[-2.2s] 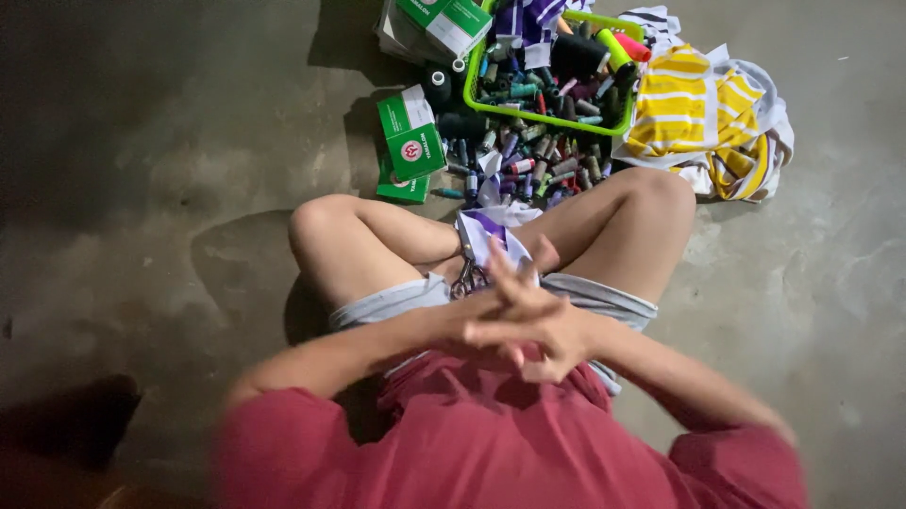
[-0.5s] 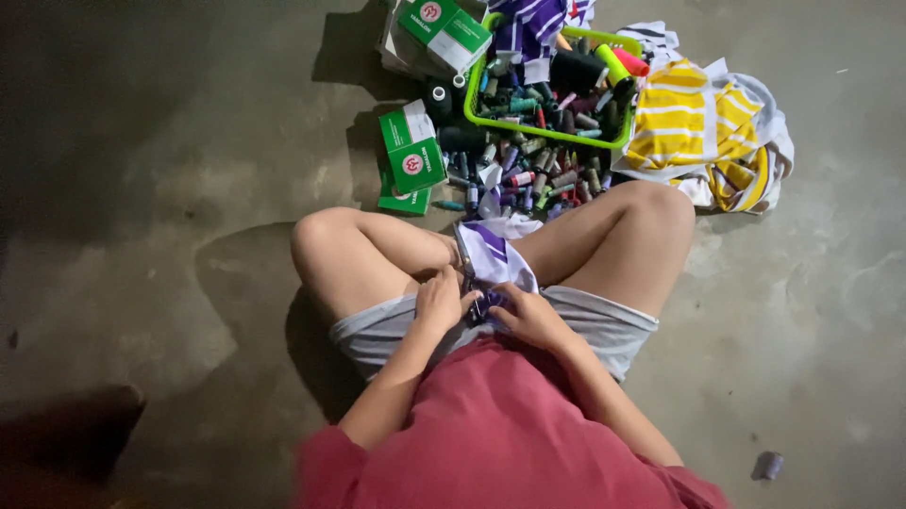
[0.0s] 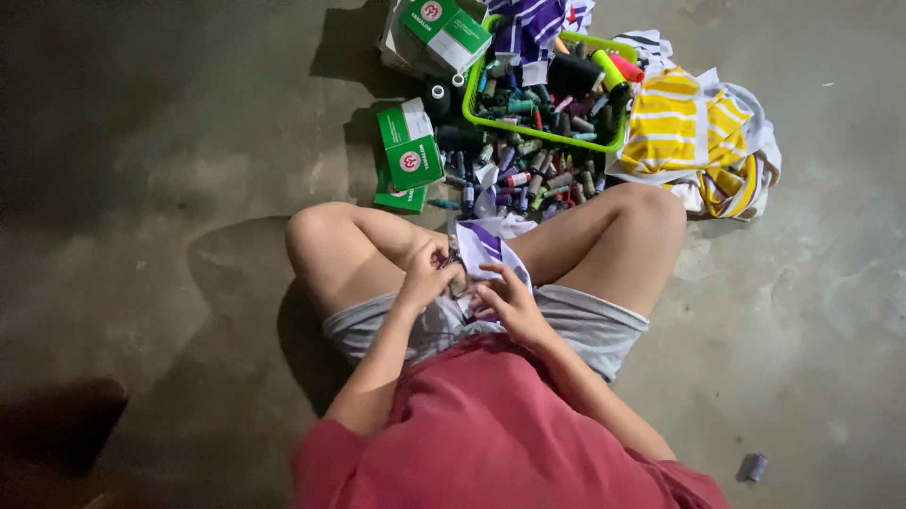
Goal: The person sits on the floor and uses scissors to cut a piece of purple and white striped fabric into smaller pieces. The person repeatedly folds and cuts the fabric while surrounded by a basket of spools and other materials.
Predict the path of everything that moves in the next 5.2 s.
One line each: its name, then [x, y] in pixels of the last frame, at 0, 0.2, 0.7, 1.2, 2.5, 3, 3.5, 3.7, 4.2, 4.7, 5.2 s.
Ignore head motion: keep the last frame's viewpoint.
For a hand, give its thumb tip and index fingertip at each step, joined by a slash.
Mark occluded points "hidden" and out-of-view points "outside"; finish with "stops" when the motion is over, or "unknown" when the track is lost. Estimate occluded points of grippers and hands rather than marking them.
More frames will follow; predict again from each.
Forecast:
black scissors: [456, 263] [493, 254] [479, 306] [499, 300] [577, 183] [561, 178] [545, 223] [566, 202] [575, 176] [550, 184] [513, 238]
purple and white striped fabric: [488, 254] [488, 254] [488, 254] [488, 254] [483, 215] [491, 245] [482, 241] [499, 254] [501, 237] [472, 248] [452, 229]
left hand: [459, 267]/[447, 256] [501, 282]/[491, 275] [461, 218]/[483, 233] [513, 232]/[545, 250] [473, 174]/[470, 127] [473, 228]/[488, 249] [481, 194]/[482, 209] [510, 232]/[499, 276] [508, 253]/[492, 217] [470, 261]/[462, 261] [440, 222]/[461, 243]
right hand: [477, 291]/[474, 267] [490, 280]/[492, 259] [487, 307]/[487, 278] [474, 345]/[479, 337] [539, 256]/[544, 231] [517, 242]/[534, 210] [517, 258]/[537, 223] [540, 235]/[547, 215] [528, 218]/[559, 183] [509, 216]/[538, 184] [501, 252]/[491, 245]

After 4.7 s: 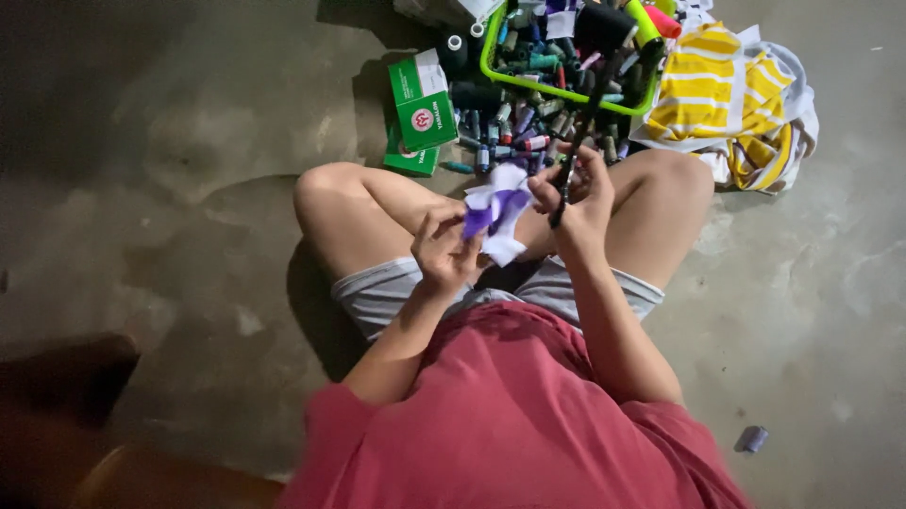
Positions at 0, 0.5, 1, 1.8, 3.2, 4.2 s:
black scissors: [578, 144] [531, 203] [560, 223] [581, 205] [574, 191] [634, 147]
purple and white striped fabric: [498, 212] [476, 188] [500, 232] [523, 242] [514, 223] [540, 199]
left hand: [487, 225]/[477, 225] [457, 182]/[478, 205] [513, 219]/[495, 246] [514, 227]/[517, 189] [511, 226]/[526, 214] [534, 205]/[541, 139]
right hand: [530, 178]/[563, 145] [517, 217]/[506, 209] [525, 256]/[540, 220] [531, 265]/[543, 237] [533, 226]/[552, 190] [591, 191]/[612, 154]

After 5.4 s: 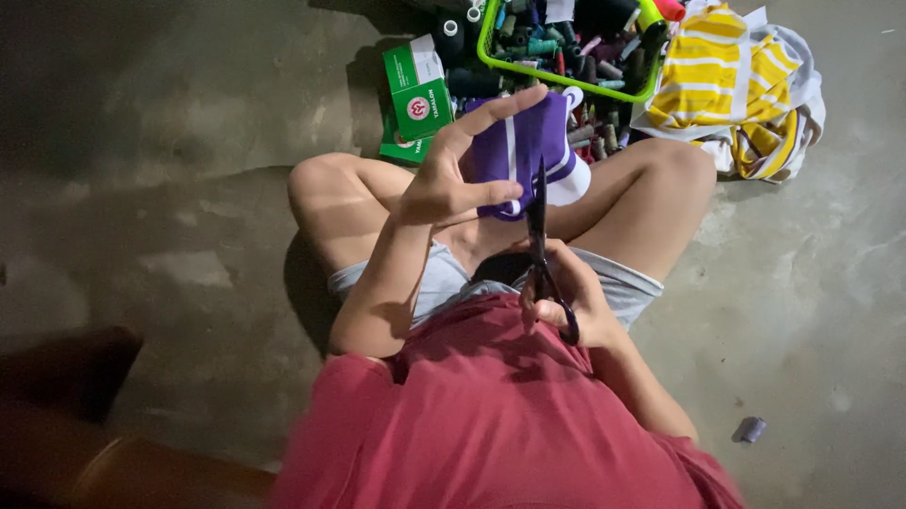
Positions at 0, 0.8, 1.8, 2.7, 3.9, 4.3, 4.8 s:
black scissors: [539, 247] [539, 245] [537, 243] [535, 243] [556, 211] [639, 170] [567, 217]
purple and white striped fabric: [521, 153] [531, 158] [526, 156] [528, 156] [509, 238] [530, 192] [513, 227]
left hand: [524, 188]/[539, 95] [529, 215]/[545, 99] [524, 212]/[543, 94] [521, 215]/[540, 91] [503, 202]/[504, 197] [508, 200]/[517, 153] [478, 248]/[499, 227]
right hand: [535, 308]/[517, 250] [520, 307]/[519, 246] [511, 299]/[518, 243] [503, 294]/[515, 247] [528, 237]/[539, 207] [586, 201]/[627, 164] [551, 246]/[567, 210]

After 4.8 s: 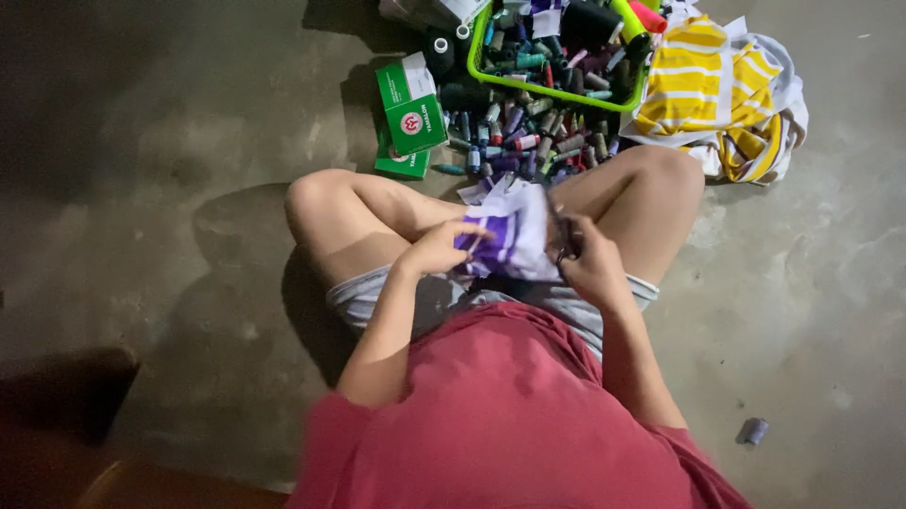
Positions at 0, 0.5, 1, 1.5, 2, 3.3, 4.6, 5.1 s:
black scissors: [559, 226] [550, 236] [545, 229] [618, 198] [566, 219] [594, 206] [534, 251] [535, 246]
purple and white striped fabric: [507, 238] [519, 194] [504, 239] [517, 155] [503, 238] [515, 230] [505, 153] [519, 160]
left hand: [473, 259]/[493, 238] [512, 254]/[535, 182] [494, 268]/[496, 244] [511, 240]/[523, 165] [489, 230]/[501, 223] [479, 207]/[493, 182] [507, 186]/[527, 109] [523, 201]/[533, 90]
right hand: [545, 255]/[559, 220] [521, 242]/[555, 195] [519, 251]/[533, 226] [556, 236]/[601, 191] [521, 245]/[554, 208] [539, 251]/[576, 209] [518, 304]/[511, 253] [511, 295]/[512, 244]

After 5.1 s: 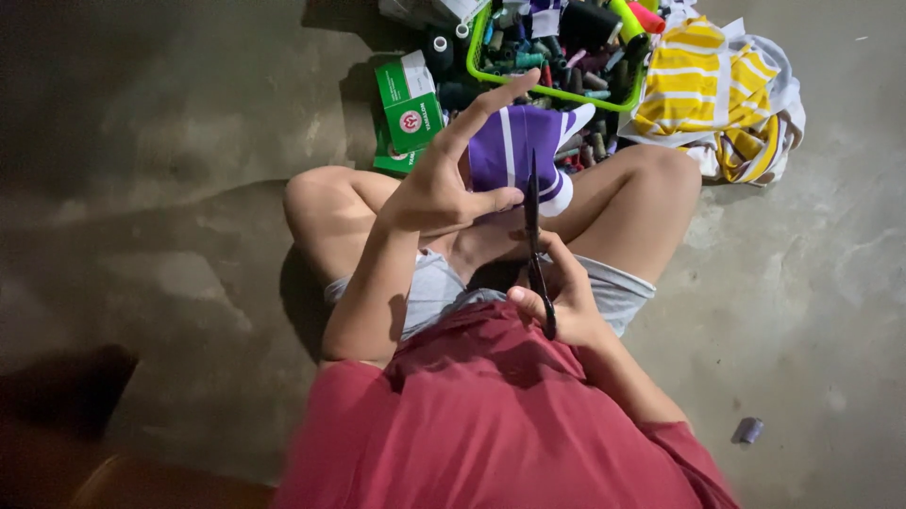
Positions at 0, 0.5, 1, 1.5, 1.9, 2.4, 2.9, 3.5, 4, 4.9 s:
black scissors: [534, 240] [530, 240] [533, 241] [531, 241] [531, 242] [530, 243] [528, 245] [540, 269] [548, 228] [544, 248]
purple and white striped fabric: [518, 153] [517, 154] [518, 156] [518, 157] [518, 158] [518, 160] [518, 163] [503, 146] [505, 250] [497, 256]
left hand: [523, 195]/[533, 82] [519, 197]/[529, 80] [524, 203]/[527, 83] [522, 205]/[525, 84] [521, 207]/[524, 85] [521, 211]/[521, 87] [519, 215]/[524, 91] [503, 179]/[486, 64] [491, 224]/[498, 210] [478, 271]/[483, 265]
right hand: [509, 289]/[511, 239] [506, 290]/[510, 238] [506, 292]/[510, 240] [505, 286]/[510, 235] [501, 286]/[510, 237] [497, 287]/[506, 240] [495, 288]/[505, 245] [499, 292]/[531, 249] [514, 256]/[529, 227] [519, 272]/[535, 249]

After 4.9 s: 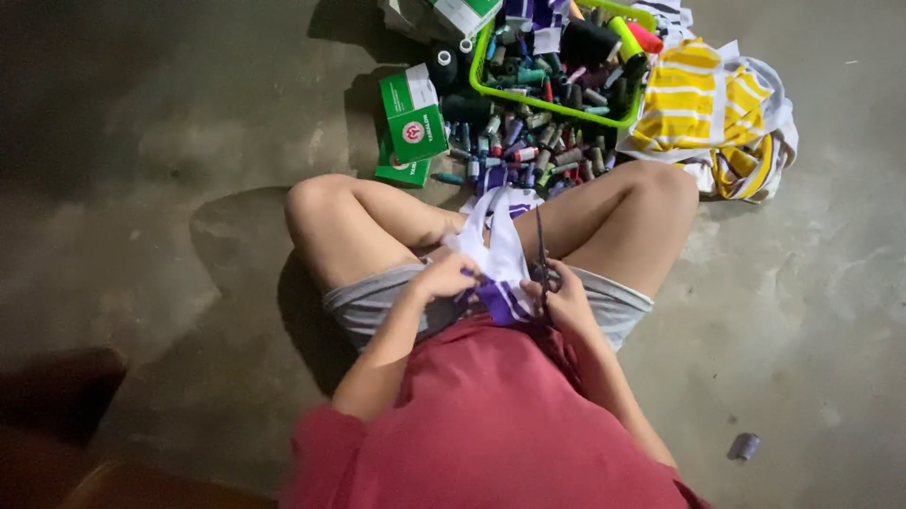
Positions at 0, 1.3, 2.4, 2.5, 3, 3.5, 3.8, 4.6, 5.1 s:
black scissors: [542, 262] [534, 268] [528, 264] [528, 264] stops
purple and white striped fabric: [495, 269] [488, 161] [511, 173] [511, 173] [510, 177] [511, 181] stops
left hand: [477, 283]/[481, 278] [497, 191]/[501, 92] [511, 237]/[505, 100] [511, 237]/[508, 101] [509, 242]/[507, 108] [515, 251]/[514, 112] [512, 252]/[511, 115] stops
right hand: [518, 285]/[533, 263] [542, 333]/[521, 249] [523, 336]/[521, 244] [523, 337]/[519, 246] [517, 341]/[519, 249] [512, 343]/[520, 251] [510, 337]/[520, 252] [503, 330]/[515, 253] [500, 325]/[515, 251]

